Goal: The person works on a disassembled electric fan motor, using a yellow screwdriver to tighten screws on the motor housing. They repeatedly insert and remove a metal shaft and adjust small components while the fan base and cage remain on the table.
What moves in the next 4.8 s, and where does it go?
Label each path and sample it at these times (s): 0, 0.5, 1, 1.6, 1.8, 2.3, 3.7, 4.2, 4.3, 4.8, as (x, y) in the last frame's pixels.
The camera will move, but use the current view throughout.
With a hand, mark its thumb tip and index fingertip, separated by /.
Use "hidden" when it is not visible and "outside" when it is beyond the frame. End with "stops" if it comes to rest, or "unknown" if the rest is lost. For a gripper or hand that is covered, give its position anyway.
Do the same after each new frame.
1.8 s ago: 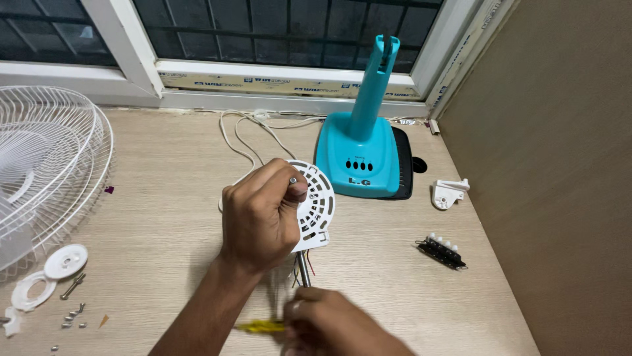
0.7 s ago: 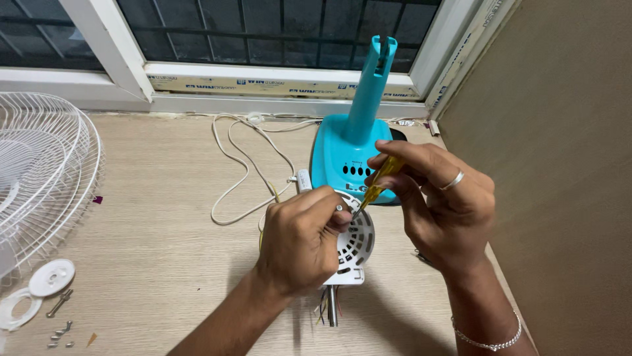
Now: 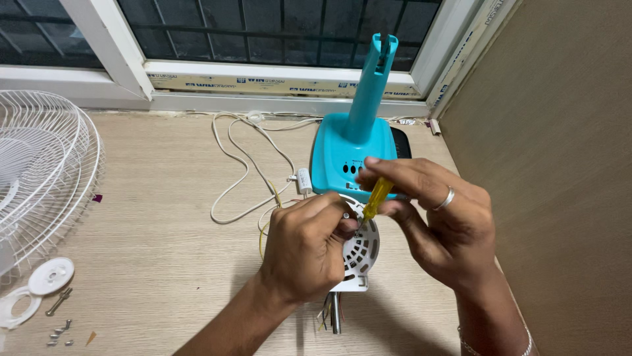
yellow screwdriver: (375, 201) (373, 207) (376, 201) (379, 206) (378, 208) (378, 209) (378, 212) (394, 210) (391, 208) (388, 213)
left hand: (340, 220)/(342, 229) (332, 228)/(346, 229) (339, 227)/(345, 232) (335, 234)/(349, 230) (331, 235)/(350, 225) (328, 236)/(347, 231) (339, 239)/(352, 238) (334, 241)/(351, 239) (334, 241)/(347, 238) (331, 241)/(345, 239)
right hand: (379, 206)/(376, 172) (375, 205)/(374, 177) (367, 202)/(380, 171) (365, 221)/(372, 184) (370, 212)/(373, 183) (370, 215)/(373, 184) (369, 217)/(378, 190) (381, 207)/(405, 194) (383, 210)/(406, 203) (398, 215)/(411, 206)

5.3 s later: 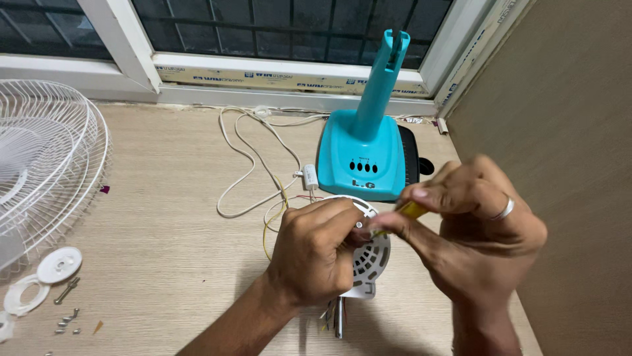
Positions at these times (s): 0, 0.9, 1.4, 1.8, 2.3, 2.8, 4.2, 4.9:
yellow screwdriver: (408, 212) (401, 213) (382, 215) (390, 219) (383, 216) (428, 197) (400, 210) (414, 205)
left hand: (341, 238)/(350, 241) (337, 238)/(347, 241) (337, 241)/(357, 236) (336, 239)/(352, 237) (343, 238)/(352, 239) (343, 224)/(352, 229) (332, 240)/(351, 237) (333, 224)/(348, 225)
right hand: (388, 213)/(416, 208) (381, 218)/(406, 190) (380, 223)/(382, 194) (393, 229)/(398, 204) (377, 227)/(388, 198) (411, 188)/(427, 166) (384, 224)/(405, 169) (388, 211)/(407, 167)

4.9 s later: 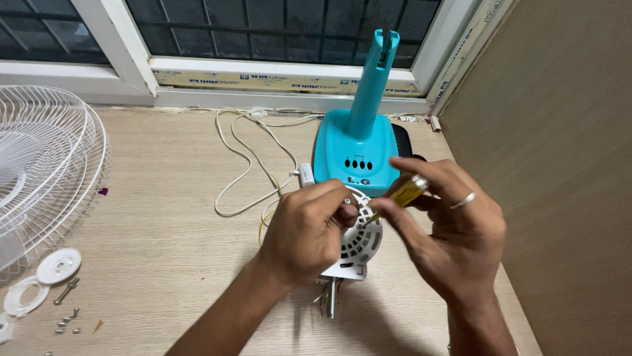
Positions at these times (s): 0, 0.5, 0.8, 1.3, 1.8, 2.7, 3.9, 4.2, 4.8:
yellow screwdriver: (402, 196) (431, 196) (423, 196) (417, 199) (410, 199) (408, 205) (384, 239) (439, 232) (372, 255)
fan motor with white slotted cover: (347, 231) (348, 231) (346, 232) (346, 230) (347, 231) (348, 241) (352, 249) stops
left hand: (325, 218)/(340, 219) (372, 223)/(357, 213) (354, 220)/(349, 223) (339, 224)/(345, 224) (364, 221)/(351, 212) (350, 227)/(345, 232) (354, 247)/(353, 237) (358, 248)/(353, 247) (361, 244)/(354, 245)
right hand: (378, 203)/(394, 159) (413, 191)/(428, 165) (408, 195)/(424, 162) (400, 204)/(413, 167) (390, 206)/(404, 170) (384, 216)/(402, 169) (388, 236)/(380, 219) (412, 237)/(406, 208) (373, 265)/(376, 239)

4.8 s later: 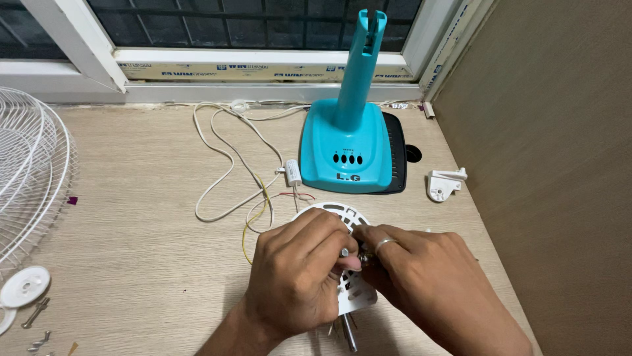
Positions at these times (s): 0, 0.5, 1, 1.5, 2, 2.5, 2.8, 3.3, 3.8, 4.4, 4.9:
yellow screwdriver: (364, 257) (383, 256) (363, 254) (393, 253) (394, 246) (395, 249) (395, 255) (385, 255) (390, 252) (390, 258) (387, 261)
left hand: (351, 250)/(343, 253) (350, 248)/(340, 250) (348, 251)/(338, 255) (347, 246)/(337, 252) (359, 248)/(339, 250) (358, 252)/(336, 250) (361, 257)/(339, 257) (368, 265)/(344, 262) (359, 257)/(341, 260) (356, 259)/(341, 266) (342, 259)/(337, 272)
right hand: (367, 268)/(368, 240) (366, 262)/(369, 240) (360, 259)/(352, 235) (356, 264)/(354, 258) (359, 257)/(352, 253) (362, 268)/(353, 268) (357, 273)/(345, 270) (353, 286)/(370, 288) (360, 276)/(362, 277) (357, 279)/(363, 284) (358, 280)/(359, 290)

